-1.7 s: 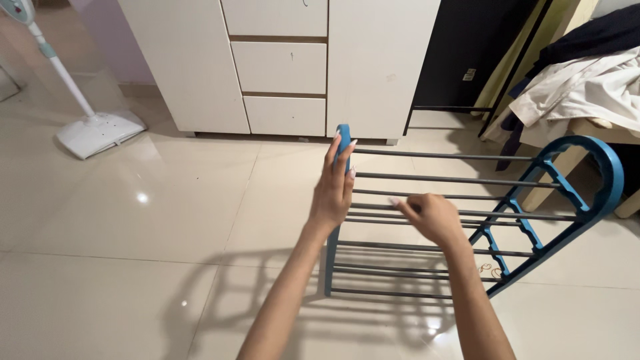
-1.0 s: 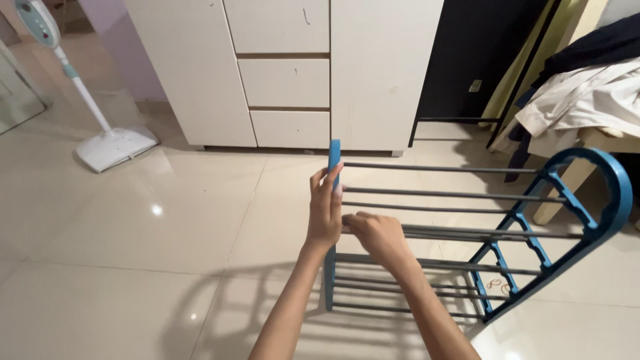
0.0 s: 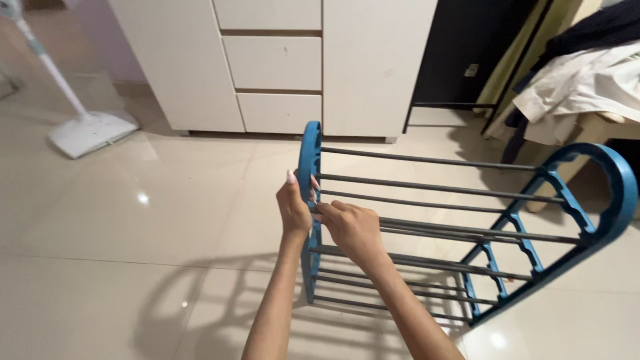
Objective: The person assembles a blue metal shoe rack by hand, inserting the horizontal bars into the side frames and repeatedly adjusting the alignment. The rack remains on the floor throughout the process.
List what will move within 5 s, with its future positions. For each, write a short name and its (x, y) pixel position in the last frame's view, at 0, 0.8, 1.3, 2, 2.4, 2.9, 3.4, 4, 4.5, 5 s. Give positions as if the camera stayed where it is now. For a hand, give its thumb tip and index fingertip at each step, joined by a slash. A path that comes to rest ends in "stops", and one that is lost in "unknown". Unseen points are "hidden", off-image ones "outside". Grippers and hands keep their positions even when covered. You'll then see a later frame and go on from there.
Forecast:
blue shoe rack with dark metal bars: (428, 226) (430, 227) (429, 228) (428, 229) (406, 225) (404, 226) (405, 232) stops
left hand: (284, 172)/(314, 184) (290, 175)/(316, 189) (288, 177)/(317, 189) (310, 183)/(319, 191) (280, 174)/(291, 188) (272, 174)/(287, 187) (272, 195)/(287, 205) (283, 154)/(279, 139) (286, 159)/(281, 144) (276, 174)/(271, 161)
right hand: (315, 216)/(318, 209) (320, 219)/(324, 213) (321, 215)/(323, 208) (322, 221)/(329, 219) (387, 225)/(400, 224) (398, 225)/(416, 235) (308, 199)/(314, 191) (302, 191)/(308, 193) (307, 185)/(320, 191) (313, 203)/(317, 208)

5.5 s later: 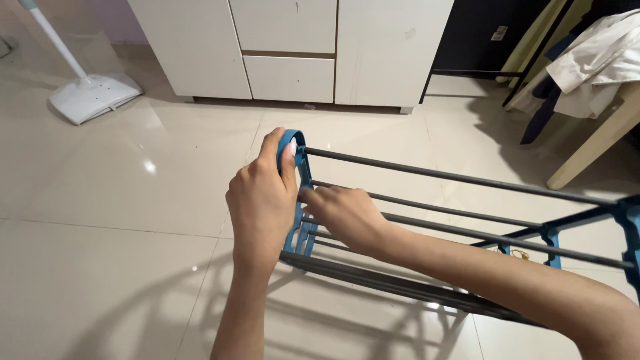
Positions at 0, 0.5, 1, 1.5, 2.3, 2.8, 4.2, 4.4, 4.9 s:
left hand: (289, 145)/(279, 134) (290, 145)/(279, 132) (289, 136)/(280, 126) (289, 131)/(282, 120) (292, 126)/(286, 118) (292, 124)/(288, 116) (303, 126)/(294, 106) (307, 127)/(297, 105) (308, 148)/(293, 103)
right hand: (308, 216)/(304, 199) (314, 202)/(322, 199) (302, 194)/(299, 195) (305, 195)/(298, 195) (316, 190)/(316, 182) (315, 188)/(318, 179) (319, 180)/(317, 172) (321, 177)/(315, 166) (322, 172)/(322, 162)

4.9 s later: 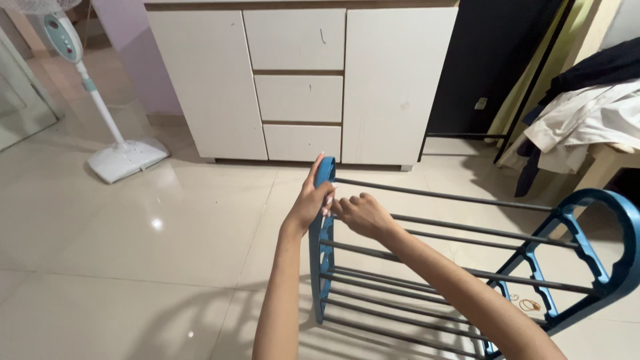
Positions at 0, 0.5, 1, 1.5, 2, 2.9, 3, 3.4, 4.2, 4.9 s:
left hand: (333, 188)/(321, 156) (333, 189)/(321, 154) (331, 184)/(321, 158) (325, 185)/(316, 163) (330, 183)/(320, 164) (328, 181)/(325, 166) (325, 182)/(334, 176) (310, 187)/(329, 198) (312, 191)/(331, 203) (313, 191)/(332, 203)
right hand: (339, 212)/(340, 203) (339, 212)/(342, 205) (341, 207)/(345, 199) (332, 213)/(346, 211) (340, 208)/(346, 207) (343, 240)/(343, 234) (340, 239)/(341, 230) (341, 237)/(343, 229) (343, 239)/(340, 227) (340, 237)/(345, 231)

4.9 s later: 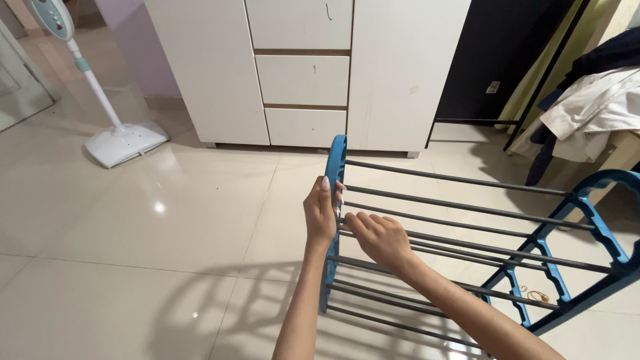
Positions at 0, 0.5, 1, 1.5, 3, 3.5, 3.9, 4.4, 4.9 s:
blue shoe rack with dark metal bars: (445, 245) (448, 244) (423, 238) (392, 226) (396, 229) (383, 232) stops
left hand: (321, 179)/(341, 192) (322, 181)/(342, 192) (288, 181)/(303, 189) (357, 209)/(353, 191) (410, 234)/(396, 221) (436, 272)/(442, 257) (461, 258)/(452, 251) (479, 258)/(488, 250) (480, 258)/(477, 254)
right hand: (348, 226)/(353, 220) (352, 230)/(354, 222) (428, 244)/(425, 232) (484, 230)/(489, 215) (541, 232)/(538, 225) (508, 234)/(499, 237) (496, 247)/(496, 240) (518, 257)/(497, 242) (512, 257)/(496, 245)

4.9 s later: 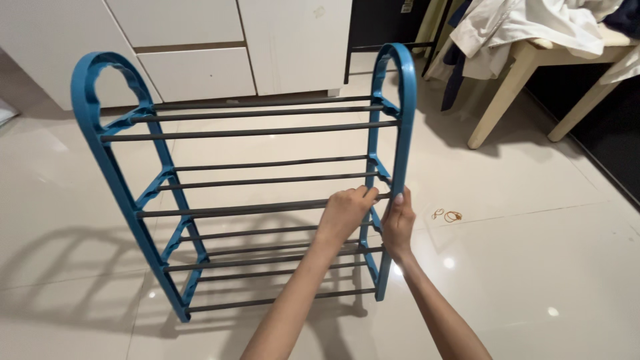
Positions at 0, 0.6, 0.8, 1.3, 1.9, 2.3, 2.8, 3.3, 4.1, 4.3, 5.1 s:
blue shoe rack with dark metal bars: (266, 187) (302, 190) (301, 186) (305, 183) (307, 179) (303, 180) (305, 187) (307, 189) (302, 181) (302, 183) (301, 189)
left hand: (374, 200)/(371, 197) (241, 204)/(236, 197) (194, 198)/(173, 178) (188, 199)/(168, 181) (174, 200)/(185, 190) (176, 199)/(183, 189) (188, 199)/(182, 191) (185, 200)/(182, 191) (180, 205)/(173, 195) (180, 203)/(175, 194) (172, 206)/(170, 196)
right hand: (401, 194)/(390, 184) (414, 187)/(415, 186) (421, 187)/(420, 183) (325, 191)/(336, 171) (208, 205)/(210, 198) (204, 203)/(203, 192) (219, 207)/(208, 195) (295, 199)/(297, 195) (312, 194)/(322, 194) (312, 195)/(322, 193) (389, 186)/(409, 168)

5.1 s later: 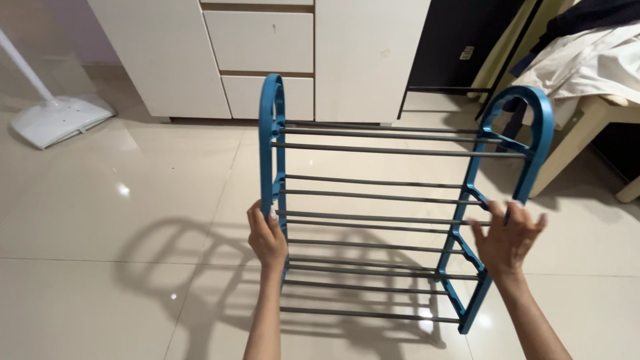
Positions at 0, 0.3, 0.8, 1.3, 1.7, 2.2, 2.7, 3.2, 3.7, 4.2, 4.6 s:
blue shoe rack with dark metal bars: (385, 210) (385, 204) (378, 191) (344, 176) (333, 182) (355, 178) (361, 174) (367, 184) (374, 201) (393, 219) (368, 212)
left hand: (270, 210)/(265, 201) (269, 211)/(264, 202) (272, 189)/(250, 165) (468, 176)/(425, 135) (415, 198)/(411, 165) (331, 188)/(323, 152) (359, 186)/(302, 155) (311, 192)/(273, 141) (246, 179)/(211, 159) (338, 208)/(326, 220) (306, 194)/(296, 201)
right hand: (467, 218)/(491, 202) (512, 212)/(500, 209) (496, 210)/(486, 209) (407, 237)/(415, 228) (471, 179)/(470, 163) (403, 200)/(401, 201) (347, 239)/(352, 215) (413, 181)/(424, 153) (399, 202)/(409, 200) (424, 231)/(438, 227) (492, 213)/(506, 201)

